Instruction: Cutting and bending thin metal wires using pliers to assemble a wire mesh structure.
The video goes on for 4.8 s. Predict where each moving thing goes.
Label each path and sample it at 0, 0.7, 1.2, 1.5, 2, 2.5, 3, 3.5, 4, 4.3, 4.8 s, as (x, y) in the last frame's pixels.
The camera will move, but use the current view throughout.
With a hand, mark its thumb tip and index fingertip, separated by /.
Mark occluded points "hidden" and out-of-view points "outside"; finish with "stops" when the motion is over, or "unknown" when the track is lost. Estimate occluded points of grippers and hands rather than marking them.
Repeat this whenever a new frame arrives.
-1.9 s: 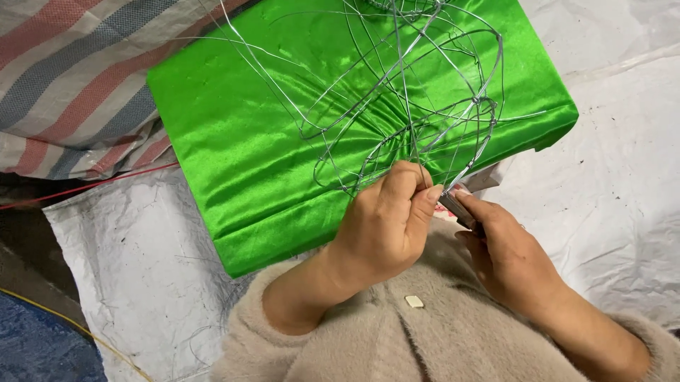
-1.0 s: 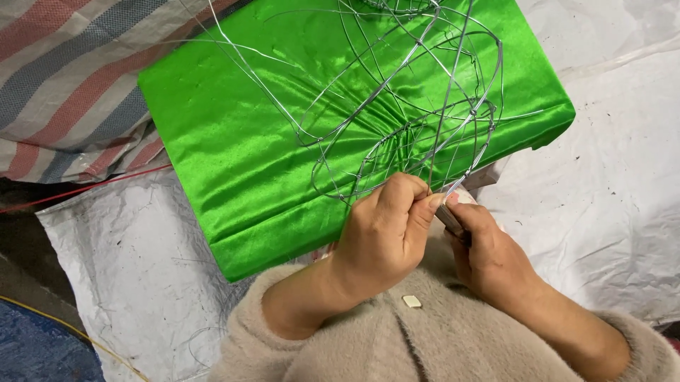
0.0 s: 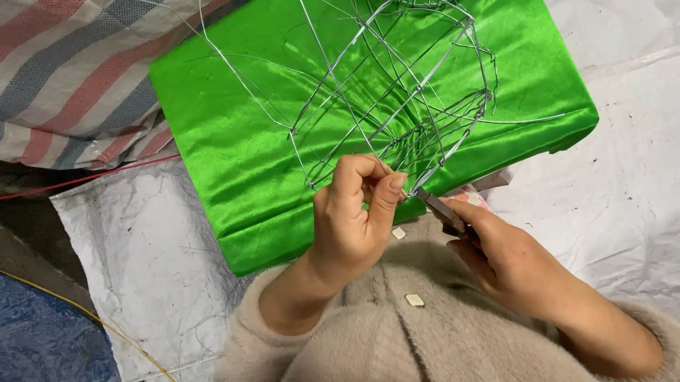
red and black pliers: (457, 225) (469, 187) (474, 176) (471, 164) (477, 208) (458, 211) (458, 211) (459, 208) (463, 207) (469, 208) (468, 215)
unfinished wire frame with loose strands: (393, 98) (390, 99) (391, 97) (381, 98) (385, 98) (409, 95) (407, 96) (401, 97) stops
left hand: (401, 176)/(386, 174) (401, 161)/(397, 153) (383, 155)/(378, 161) (358, 165)/(347, 170) (383, 162)/(368, 169) (414, 174)/(404, 183) (415, 174)/(402, 188) (413, 166)/(398, 173) (410, 171)/(397, 179) (412, 180)/(401, 192) (407, 177)/(395, 184)
right hand: (459, 254)/(443, 206) (469, 212)/(463, 164) (470, 199)/(464, 150) (469, 192)/(465, 142) (480, 244)/(464, 189) (462, 232)/(456, 187) (455, 234)/(454, 188) (443, 225)/(443, 181) (439, 219)/(445, 204) (442, 218)/(456, 211) (452, 236)/(441, 208)

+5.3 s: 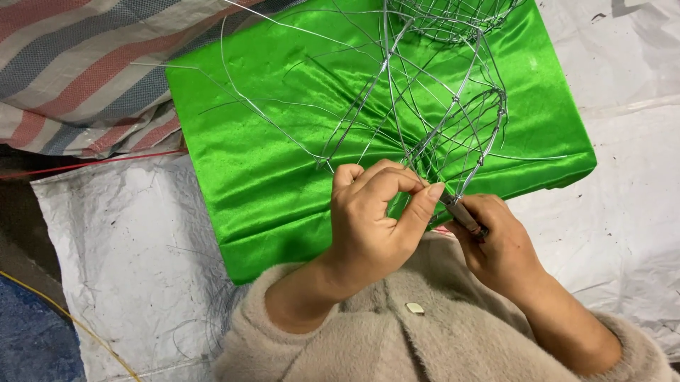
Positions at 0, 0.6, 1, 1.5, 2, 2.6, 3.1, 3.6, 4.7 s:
red and black pliers: (470, 222) (469, 224) (480, 218) (507, 223) (480, 223) (545, 189) (518, 186) (485, 158) (471, 206)
unfinished wire frame with loose strands: (423, 115) (424, 119) (440, 116) (408, 120) (408, 121) (358, 121) (142, 101) (298, 88) (312, 90)
left hand: (437, 190)/(424, 193) (434, 190)/(422, 197) (450, 189)/(440, 196) (416, 166)/(404, 168) (412, 176)/(396, 178) (262, 118)/(251, 95) outside (276, 115)/(259, 108) (330, 122)/(343, 129)
right hand: (451, 226)/(454, 203) (444, 229)/(454, 225) (452, 230)/(461, 219) (488, 238)/(474, 211) (458, 248)/(442, 198) (522, 194)/(519, 159) (501, 180)/(496, 153) (483, 165)/(482, 137) (355, 157)/(343, 128)

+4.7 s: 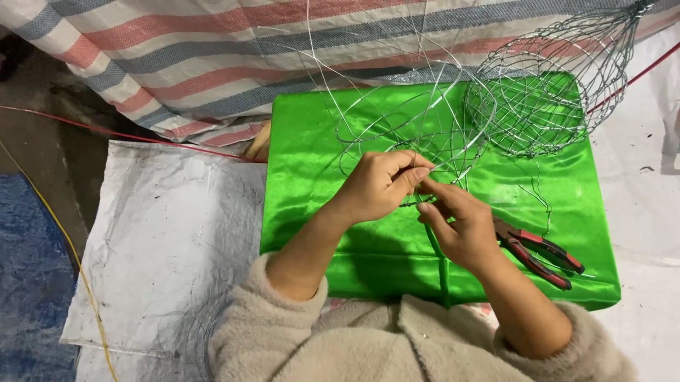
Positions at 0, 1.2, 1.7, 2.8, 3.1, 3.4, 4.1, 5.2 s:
unfinished wire frame with loose strands: (412, 143) (424, 148) (426, 146) (423, 130) (424, 134) (422, 138) (423, 133) (422, 160)
left hand: (425, 169)/(430, 177) (439, 182)/(442, 190) (442, 178)/(446, 183) (400, 135)/(402, 137) (404, 143)/(407, 145) (405, 146)/(407, 146) (406, 137)/(409, 139) (425, 196)/(427, 201)
right hand: (422, 204)/(421, 179) (450, 216)/(441, 205) (461, 214)/(454, 199) (446, 207)/(446, 188) (404, 185)/(404, 166) (408, 187)/(404, 171) (441, 196)/(449, 177) (475, 75)/(473, 69)

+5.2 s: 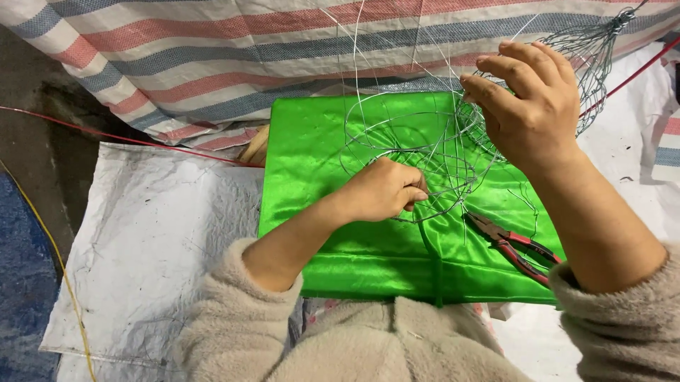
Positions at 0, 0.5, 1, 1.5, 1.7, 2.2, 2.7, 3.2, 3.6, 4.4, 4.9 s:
unfinished wire frame with loose strands: (416, 159) (410, 152) (407, 154) (407, 151) (408, 148) (408, 147) (419, 154) (415, 154) (412, 156) (423, 152) (429, 151)
left hand: (419, 194)/(420, 199) (417, 187)/(413, 194) (414, 182)/(414, 194) (417, 176)/(419, 177) (418, 188)/(420, 188) (410, 192)/(417, 197) (431, 196)/(430, 198) (434, 203)/(431, 200) (445, 204)/(438, 205) (443, 195)/(431, 200) (442, 200)/(432, 208)
right hand: (467, 81)/(465, 75) (414, 188)/(425, 176) (413, 194)/(429, 187) (410, 196)/(425, 188) (419, 188)/(429, 185) (429, 182)/(425, 181) (517, 53)/(515, 56) (463, 105)/(463, 99) (433, 118)/(424, 112) (491, 208)/(490, 174) (454, 188)/(449, 204)

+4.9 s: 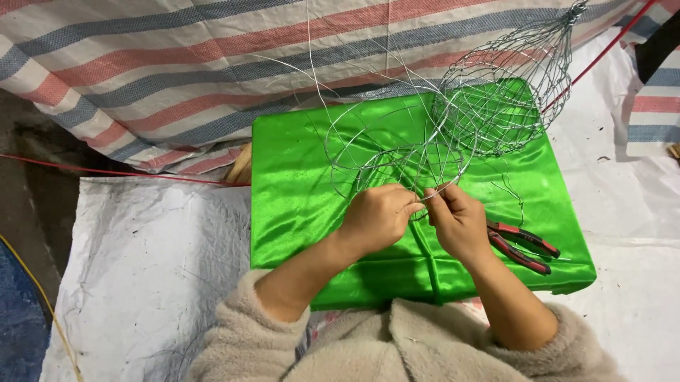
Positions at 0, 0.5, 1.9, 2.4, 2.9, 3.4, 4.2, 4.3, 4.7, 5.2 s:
unfinished wire frame with loose strands: (402, 157) (399, 159) (397, 148) (395, 145) (401, 144) (405, 158) stops
left hand: (420, 204)/(411, 212) (415, 195)/(412, 195) (414, 160)/(408, 168) (415, 155)/(416, 155) (418, 157)/(420, 160) (436, 193)/(439, 172) (444, 194)/(437, 195) (444, 193)/(435, 196) (440, 194)/(429, 196) (442, 198)/(431, 203)
right hand: (430, 190)/(428, 206) (429, 276)/(441, 284) (423, 165)/(419, 160) (421, 178)/(415, 181) (435, 203)/(419, 200) (440, 154)/(433, 153) (435, 170)/(426, 166) (428, 163)/(426, 163) (430, 176)/(425, 171) (428, 162)/(426, 158)

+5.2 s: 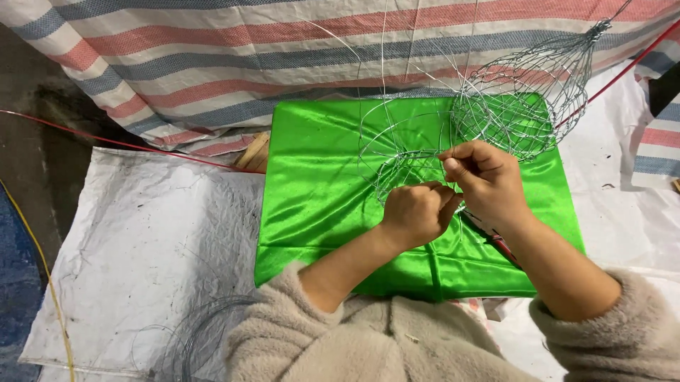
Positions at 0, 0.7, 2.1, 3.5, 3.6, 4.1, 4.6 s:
red and black pliers: (497, 242) (497, 242) (497, 242) (516, 256) (502, 268) (441, 244) (439, 251)
left hand: (457, 199)/(444, 203) (462, 200)/(439, 212) (453, 174)/(454, 180) (442, 167)/(435, 179) (443, 167)/(438, 177) (447, 166)/(439, 186) (446, 173)/(434, 193)
right hand: (446, 162)/(444, 158) (454, 156)/(449, 152) (421, 208)/(433, 202) (505, 267)/(506, 258) (491, 282)/(480, 259) (434, 260)/(417, 237) (433, 263)/(418, 250)

